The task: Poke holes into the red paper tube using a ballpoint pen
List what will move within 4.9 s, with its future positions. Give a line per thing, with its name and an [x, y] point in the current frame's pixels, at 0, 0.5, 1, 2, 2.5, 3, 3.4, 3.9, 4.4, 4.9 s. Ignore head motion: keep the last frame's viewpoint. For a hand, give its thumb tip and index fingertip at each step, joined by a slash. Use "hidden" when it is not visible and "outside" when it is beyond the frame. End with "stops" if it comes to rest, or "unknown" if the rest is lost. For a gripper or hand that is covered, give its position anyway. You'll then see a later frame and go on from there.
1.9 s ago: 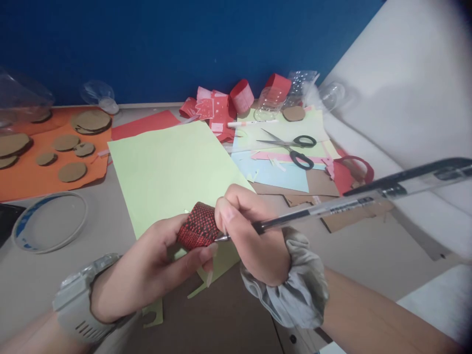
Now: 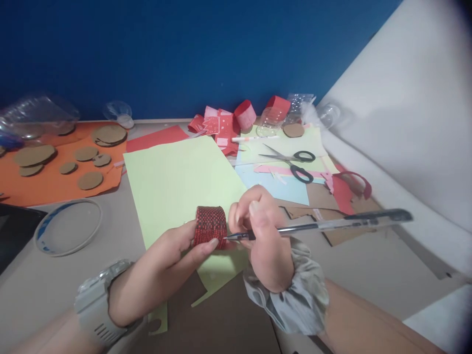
red paper tube with drawn eyes and pattern: [211, 226] [199, 209] [195, 207] [189, 206] [188, 209] [197, 204] [190, 235] [206, 221] [201, 201] [179, 196]
clear and black ballpoint pen: [317, 226] [301, 259] [316, 248] [263, 238] [248, 249] [257, 249] [258, 257] [277, 221] [265, 241] [257, 245]
left hand: [218, 237]/[227, 242] [206, 222]/[219, 210] [204, 220]/[215, 216] [182, 215]/[203, 186] [163, 185]/[202, 187] [173, 194]/[191, 202] [178, 206]/[185, 205] [196, 213]/[198, 227] [157, 188]/[196, 190] [128, 173]/[180, 172]
right hand: [244, 199]/[241, 224] [224, 203]/[222, 209] [240, 197]/[232, 220] [228, 196]/[217, 181] [202, 209]/[199, 213] [217, 202]/[218, 215] [203, 216]/[209, 232] [238, 182]/[223, 194] [224, 192]/[219, 192] [218, 200]/[209, 198]

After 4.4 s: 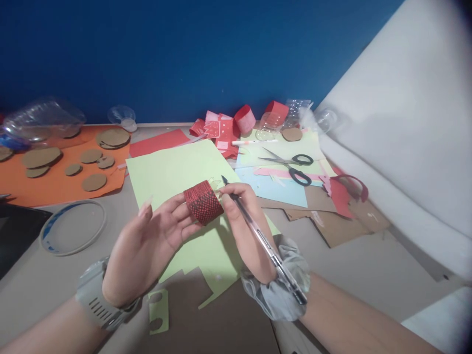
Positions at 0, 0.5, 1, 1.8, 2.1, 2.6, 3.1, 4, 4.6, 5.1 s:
red paper tube with drawn eyes and pattern: [203, 203] [181, 198] [179, 191] [205, 202] [199, 200] [191, 203] [189, 202] [201, 206] [211, 217] [212, 222]
clear and black ballpoint pen: [264, 241] [256, 245] [258, 246] [260, 241] [251, 250] [251, 250] [257, 249] [287, 248] [308, 280] [315, 279]
left hand: [161, 190]/[198, 192] [133, 175]/[182, 174] [124, 175]/[186, 174] [190, 238]/[212, 199] [191, 209]/[206, 197] [184, 197]/[191, 207] [192, 204]/[195, 203] [205, 216]/[213, 214] [212, 238]/[207, 254] [214, 240]/[221, 246]
right hand: [224, 194]/[220, 193] [219, 201]/[210, 199] [221, 201]/[211, 203] [221, 197]/[218, 197] [212, 204]/[214, 214] [216, 209]/[212, 207] [211, 209]/[216, 208] [268, 204]/[248, 175] [209, 237]/[225, 244] [217, 233]/[234, 249]

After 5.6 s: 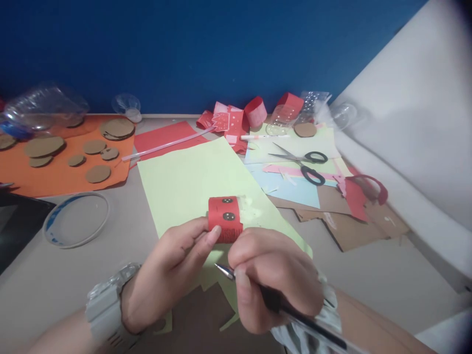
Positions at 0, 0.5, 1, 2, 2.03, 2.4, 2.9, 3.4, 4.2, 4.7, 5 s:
red paper tube with drawn eyes and pattern: [224, 218] [219, 216] [217, 212] [218, 214] [216, 215] [212, 211] [219, 200] [222, 218] stops
clear and black ballpoint pen: [317, 330] [328, 318] [340, 309] [308, 331] [308, 333] [286, 341] [326, 324] [349, 265] [349, 259] [354, 260] [353, 258]
left hand: [224, 224]/[233, 243] [217, 217]/[215, 241] [218, 226]/[218, 236] [218, 214]/[213, 234] [218, 213]/[214, 233] [217, 210]/[207, 229] [226, 224]/[229, 203] [224, 232]/[225, 250] [219, 234]/[221, 251] [220, 233]/[227, 248] [221, 234]/[226, 249]
right hand: [236, 263]/[254, 296] [228, 249]/[242, 274] [229, 242]/[243, 258] [209, 264]/[223, 277] [210, 265]/[223, 280] [206, 291]/[240, 311] [223, 251]/[242, 276] [229, 223]/[251, 238] [233, 216]/[249, 232] stops

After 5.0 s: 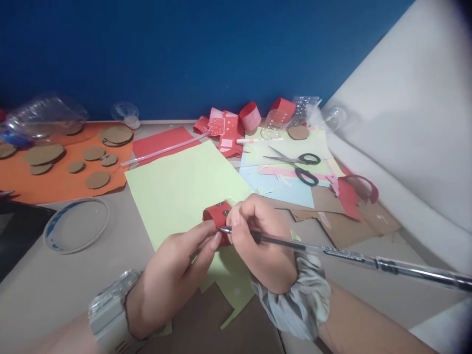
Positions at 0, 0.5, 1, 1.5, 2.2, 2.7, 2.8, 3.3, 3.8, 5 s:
clear and black ballpoint pen: [339, 254] [340, 254] [341, 255] [340, 253] [340, 251] [332, 236] [329, 234] [322, 227] [320, 227] [319, 223]
right hand: [230, 219]/[243, 233] [231, 220]/[243, 233] [230, 220]/[242, 233] [230, 221]/[242, 234] [230, 219]/[244, 235] [228, 213]/[243, 231] [228, 213]/[243, 230] [228, 210]/[244, 228] stops

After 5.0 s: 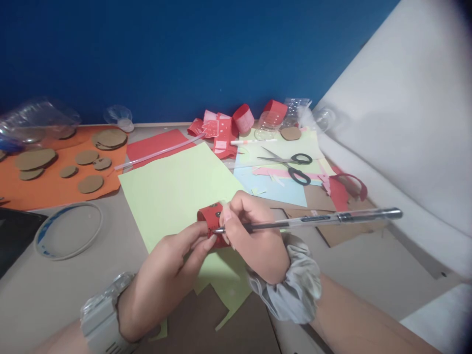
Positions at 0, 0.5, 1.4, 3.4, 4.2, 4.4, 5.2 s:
red paper tube with drawn eyes and pattern: [211, 221] [211, 221] [211, 221] [199, 207] [203, 218] [201, 215] [203, 212]
clear and black ballpoint pen: [308, 221] [307, 220] [307, 220] [287, 274] [279, 265] [291, 268] [301, 260]
left hand: [212, 234]/[215, 250] [212, 235]/[215, 250] [213, 235]/[217, 250] [196, 230]/[206, 236] [206, 234]/[213, 237] [205, 227]/[215, 229] [207, 224]/[207, 241]
right hand: [223, 209]/[236, 227] [222, 208]/[237, 228] [223, 205]/[237, 226] [219, 232]/[219, 231] [242, 242]/[218, 250] [217, 246]/[209, 235] [210, 234]/[226, 236]

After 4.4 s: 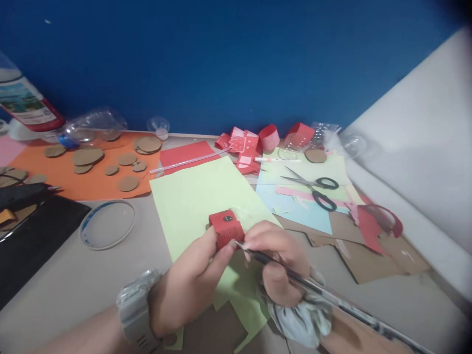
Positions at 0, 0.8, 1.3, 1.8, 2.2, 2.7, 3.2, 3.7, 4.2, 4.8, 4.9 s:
clear and black ballpoint pen: [336, 300] [338, 293] [334, 266] [330, 264] [330, 260] [331, 263] [336, 263] [339, 266] [337, 268] stops
left hand: [232, 240]/[239, 243] [233, 237]/[230, 254] [235, 243]/[228, 261] [234, 243]/[231, 260] [236, 241]/[232, 258] [235, 241]/[236, 255] [240, 251]/[248, 241] [233, 244]/[249, 235] [236, 243]/[237, 254] [235, 240]/[237, 248] [233, 240]/[236, 249]
right hand: [251, 263]/[243, 250] [238, 249]/[256, 253] [240, 232]/[260, 246] [237, 235]/[258, 245] [241, 229]/[258, 245] [242, 227]/[258, 245] [252, 227]/[264, 245] [255, 227]/[266, 245] [248, 229]/[265, 247] [241, 232]/[261, 246] [242, 229]/[260, 245]

